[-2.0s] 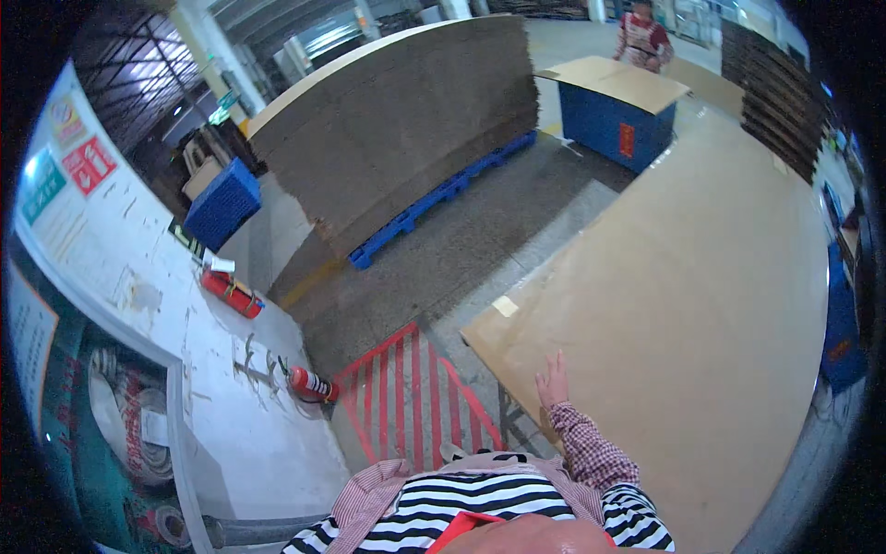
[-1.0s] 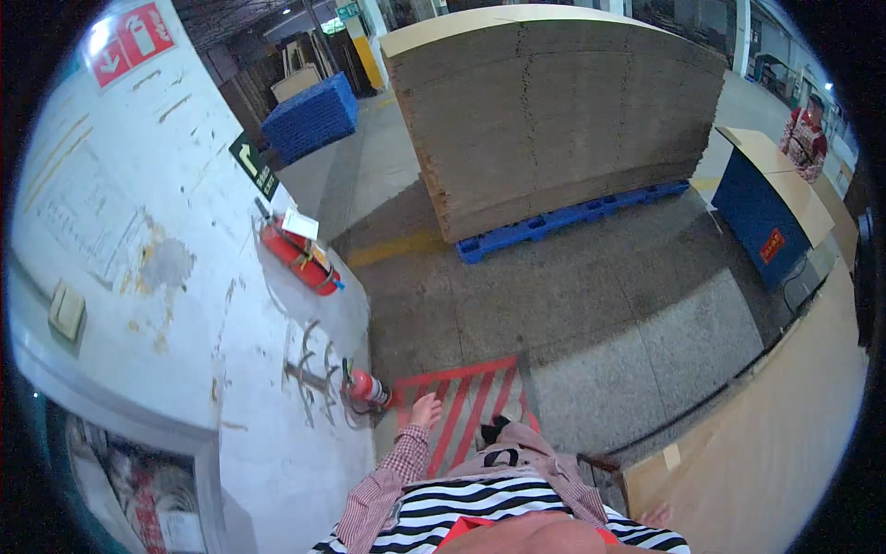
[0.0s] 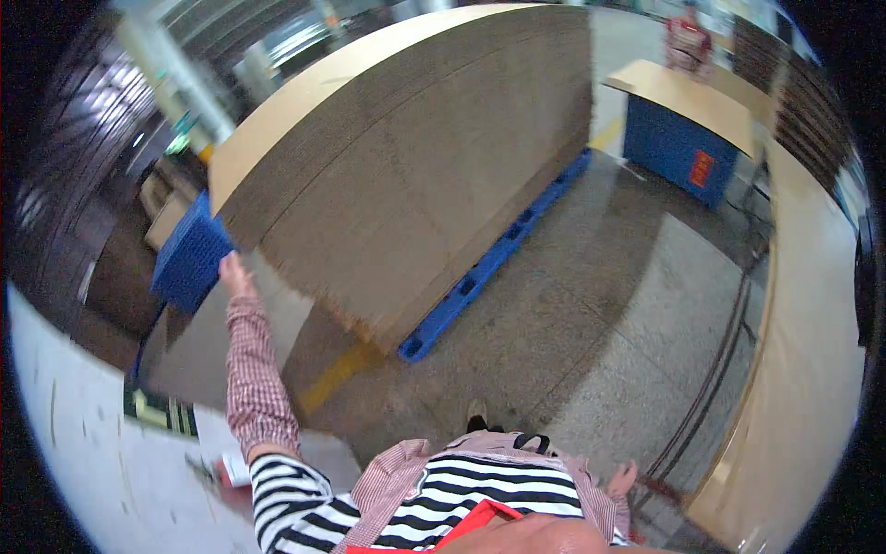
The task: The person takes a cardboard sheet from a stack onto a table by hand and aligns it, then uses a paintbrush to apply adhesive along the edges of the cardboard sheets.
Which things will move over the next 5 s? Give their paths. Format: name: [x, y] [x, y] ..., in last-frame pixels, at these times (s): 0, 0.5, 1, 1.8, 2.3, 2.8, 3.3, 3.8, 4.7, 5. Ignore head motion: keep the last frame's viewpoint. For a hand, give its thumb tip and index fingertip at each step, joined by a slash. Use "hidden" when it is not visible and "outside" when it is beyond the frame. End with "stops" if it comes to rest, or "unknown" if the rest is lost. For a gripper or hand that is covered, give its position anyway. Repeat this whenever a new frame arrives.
bundle of large brown cardboard sheets: [346, 65] [346, 65] [346, 65] [346, 65] [346, 65] [346, 65] [346, 65] [346, 65] [346, 65] [320, 66]
left hand: [234, 255]/[236, 257] [220, 199]/[214, 199] [217, 210]/[207, 216] [220, 212]/[209, 213] [215, 219]/[207, 214] [213, 220]/[206, 215] [214, 218]/[208, 215] [215, 218]/[207, 217] [214, 211]/[208, 211] [213, 211]/[205, 209]
right hand: [622, 468]/[632, 462] [568, 409]/[580, 403] [583, 380]/[588, 380] [592, 180]/[610, 164] [506, 371]/[511, 362] [515, 388]/[521, 391] [515, 384]/[519, 387] [514, 386]/[519, 387] [509, 372]/[512, 373] [510, 371]/[513, 373]

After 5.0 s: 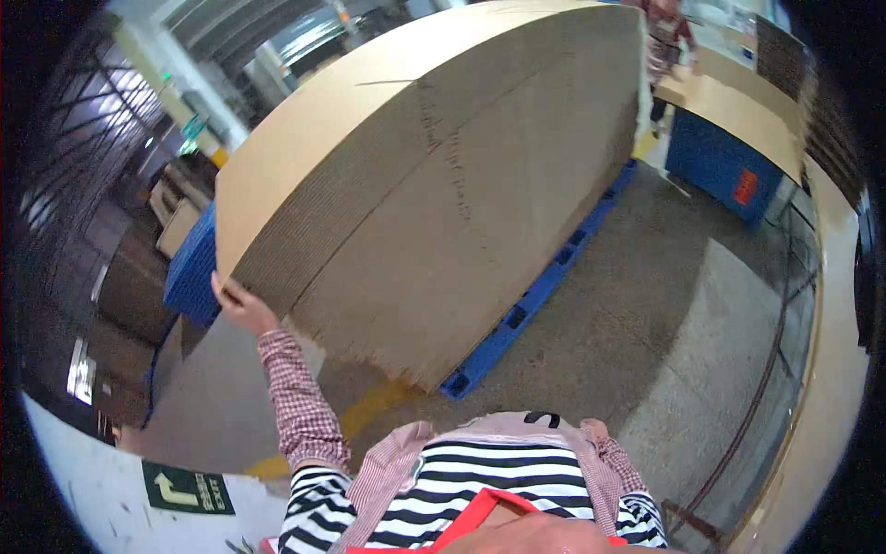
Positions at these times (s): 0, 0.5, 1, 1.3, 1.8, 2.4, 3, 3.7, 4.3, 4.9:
bundle of large brown cardboard sheets: [381, 66] [389, 77] [353, 98] [341, 103] [354, 92] [363, 90] [381, 89] [404, 79] [391, 84] [390, 76]
left hand: [227, 284]/[214, 278] [229, 274]/[222, 265] [232, 244]/[226, 239] [225, 248]/[218, 242] [239, 250]/[230, 243] [241, 258]/[223, 247] [241, 264]/[217, 244] [244, 279]/[221, 243] [194, 273]/[178, 242] [180, 296]/[175, 254]
right hand: [580, 426]/[581, 426] [593, 303]/[604, 295] [605, 263]/[616, 250] [597, 333]/[607, 323] [571, 370]/[580, 365] [566, 368]/[573, 362] [563, 380]/[570, 375] [557, 389]/[563, 387] [560, 381]/[563, 379] [528, 316]/[525, 312]

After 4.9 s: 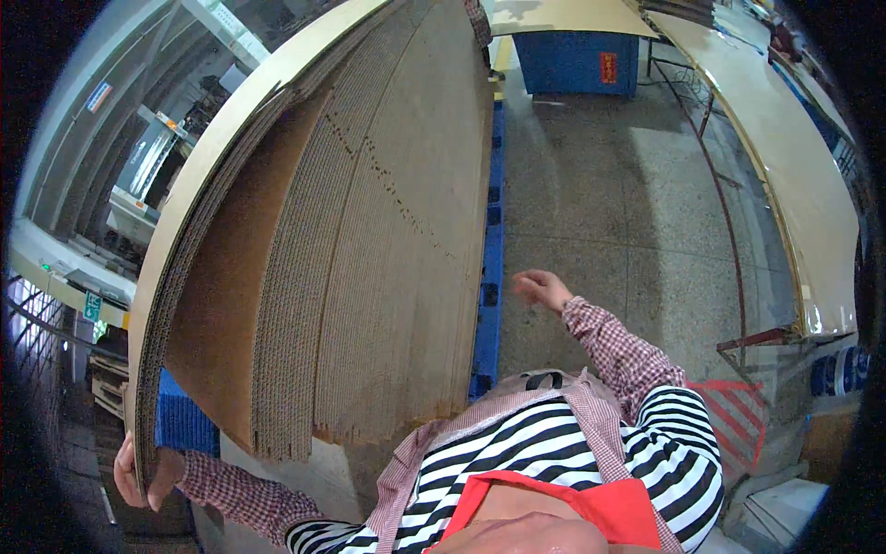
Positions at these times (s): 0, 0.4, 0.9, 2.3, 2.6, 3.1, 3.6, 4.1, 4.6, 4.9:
bundle of large brown cardboard sheets: [256, 90] [345, 22] [362, 11] [347, 39] [390, 18] [393, 24] [380, 25] stops
left hand: [159, 499]/[123, 449] [248, 528]/[135, 484] [459, 437]/[356, 410] [339, 386]/[333, 374] [373, 417]/[331, 375] [342, 396]/[337, 376] [341, 393]/[334, 377] [366, 417]/[325, 371] [370, 422]/[328, 375] [385, 427]/[334, 379]
right hand: [521, 278]/[514, 277] [478, 267]/[461, 266] [504, 142]/[420, 177] [384, 264]/[374, 245] [391, 255]/[372, 232] [384, 272]/[362, 234] [389, 266]/[368, 238] [387, 270]/[368, 236] [387, 272]/[367, 240] [388, 272]/[369, 245]

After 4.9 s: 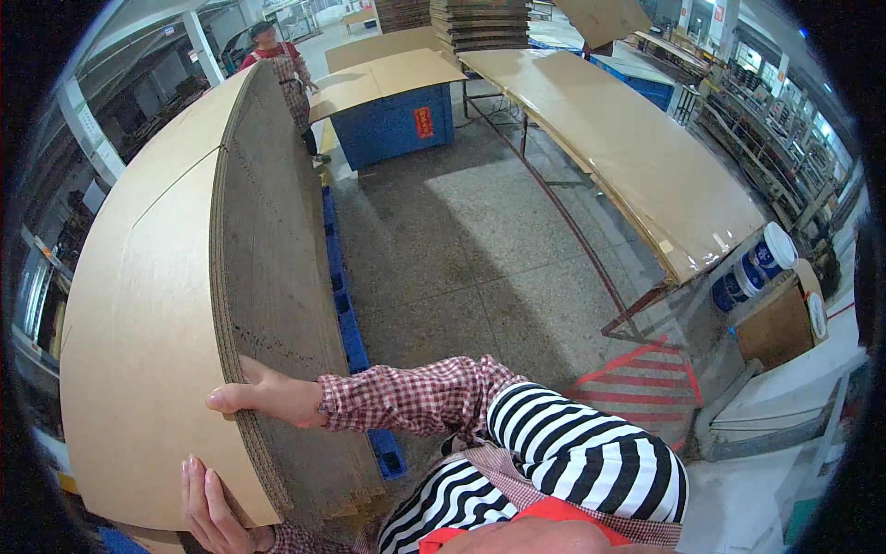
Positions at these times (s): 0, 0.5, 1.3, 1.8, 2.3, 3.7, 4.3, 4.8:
bundle of large brown cardboard sheets: [163, 222] [169, 214] [157, 212] [126, 220] [108, 232] [200, 149] [284, 90] [331, 70]
left hand: [244, 501]/[205, 476] [249, 494]/[207, 476] [213, 531]/[174, 510] [193, 517]/[171, 519] [188, 520]/[177, 518] outside [151, 513]/[160, 447] [125, 359]/[125, 328]
right hand: [212, 400]/[205, 381] [213, 401]/[201, 376] [184, 456]/[171, 410] [175, 499]/[181, 503] [192, 508]/[201, 516] [299, 456]/[300, 457] [433, 231]/[399, 241] [455, 177]/[434, 197]

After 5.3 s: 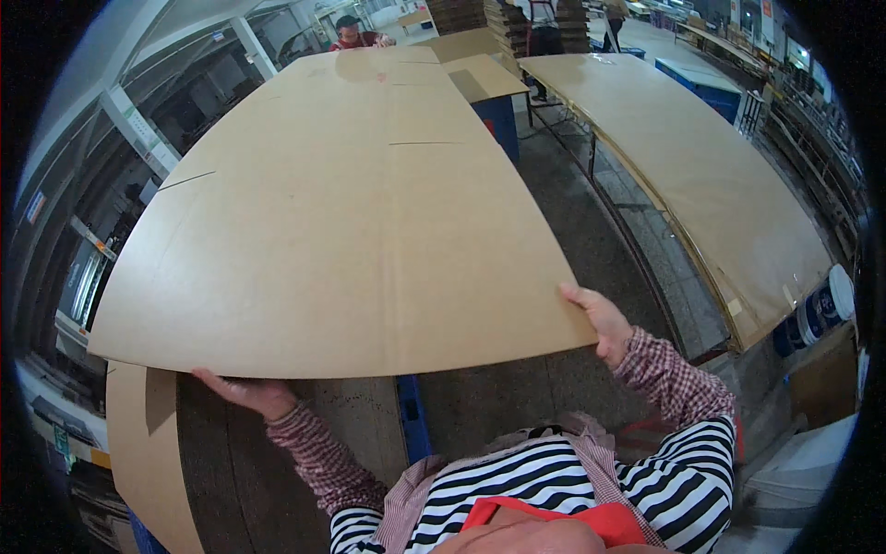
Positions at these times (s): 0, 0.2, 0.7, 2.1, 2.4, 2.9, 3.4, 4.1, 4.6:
bundle of large brown cardboard sheets: [339, 152] [402, 114] [475, 62] [539, 56] [556, 37] [702, 68] [698, 176] [713, 183] [725, 193]
left hand: [235, 391]/[195, 361] [328, 301]/[263, 298] [391, 222]/[357, 220] [456, 112]/[426, 107] [576, 90]/[515, 52] [782, 188]/[775, 119] [643, 337]/[650, 314] [644, 308]/[628, 321] [688, 332]/[672, 335]
right hand: [563, 288]/[545, 297] [590, 248]/[575, 254] [630, 217]/[619, 225] [627, 264]/[611, 264] [587, 282]/[570, 280] [583, 291]/[571, 305] [603, 394]/[595, 397] [784, 355]/[775, 356] [795, 317]/[793, 315]

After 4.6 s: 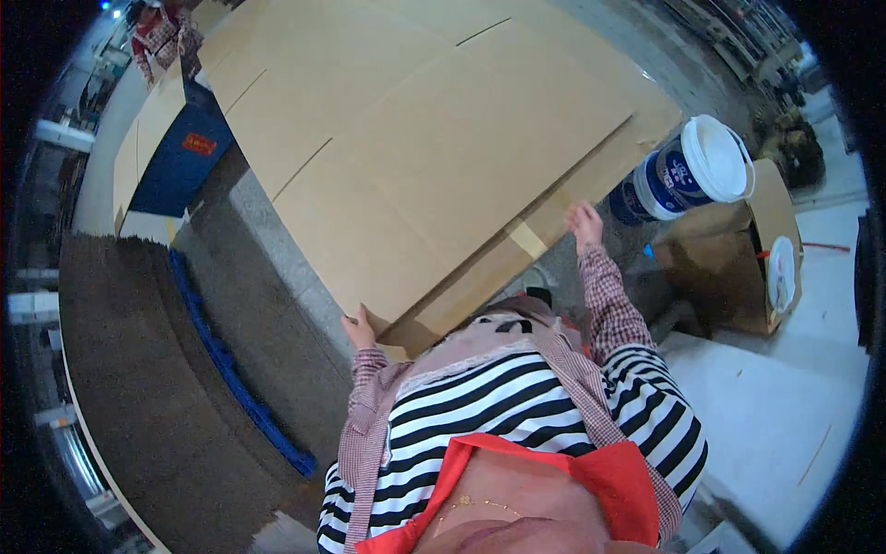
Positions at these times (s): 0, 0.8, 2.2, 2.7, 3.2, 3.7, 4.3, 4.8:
bundle of large brown cardboard sheets: [388, 97] [388, 75] [410, 114] [396, 94] [440, 142] [444, 131] [417, 87] [463, 136]
left hand: [359, 306]/[350, 311] [356, 330]/[354, 332] [334, 326]/[340, 329] [327, 326]/[338, 327] [355, 312]/[359, 322] [363, 319]/[359, 331] [363, 324]/[362, 332] [371, 310]/[370, 317]
right hand: [577, 208]/[577, 203] [598, 126]/[599, 144] [601, 134]/[602, 142] [601, 129]/[598, 136] [599, 132]/[601, 141] [609, 139]/[618, 146] [619, 140]/[615, 147] [623, 134]/[620, 144]

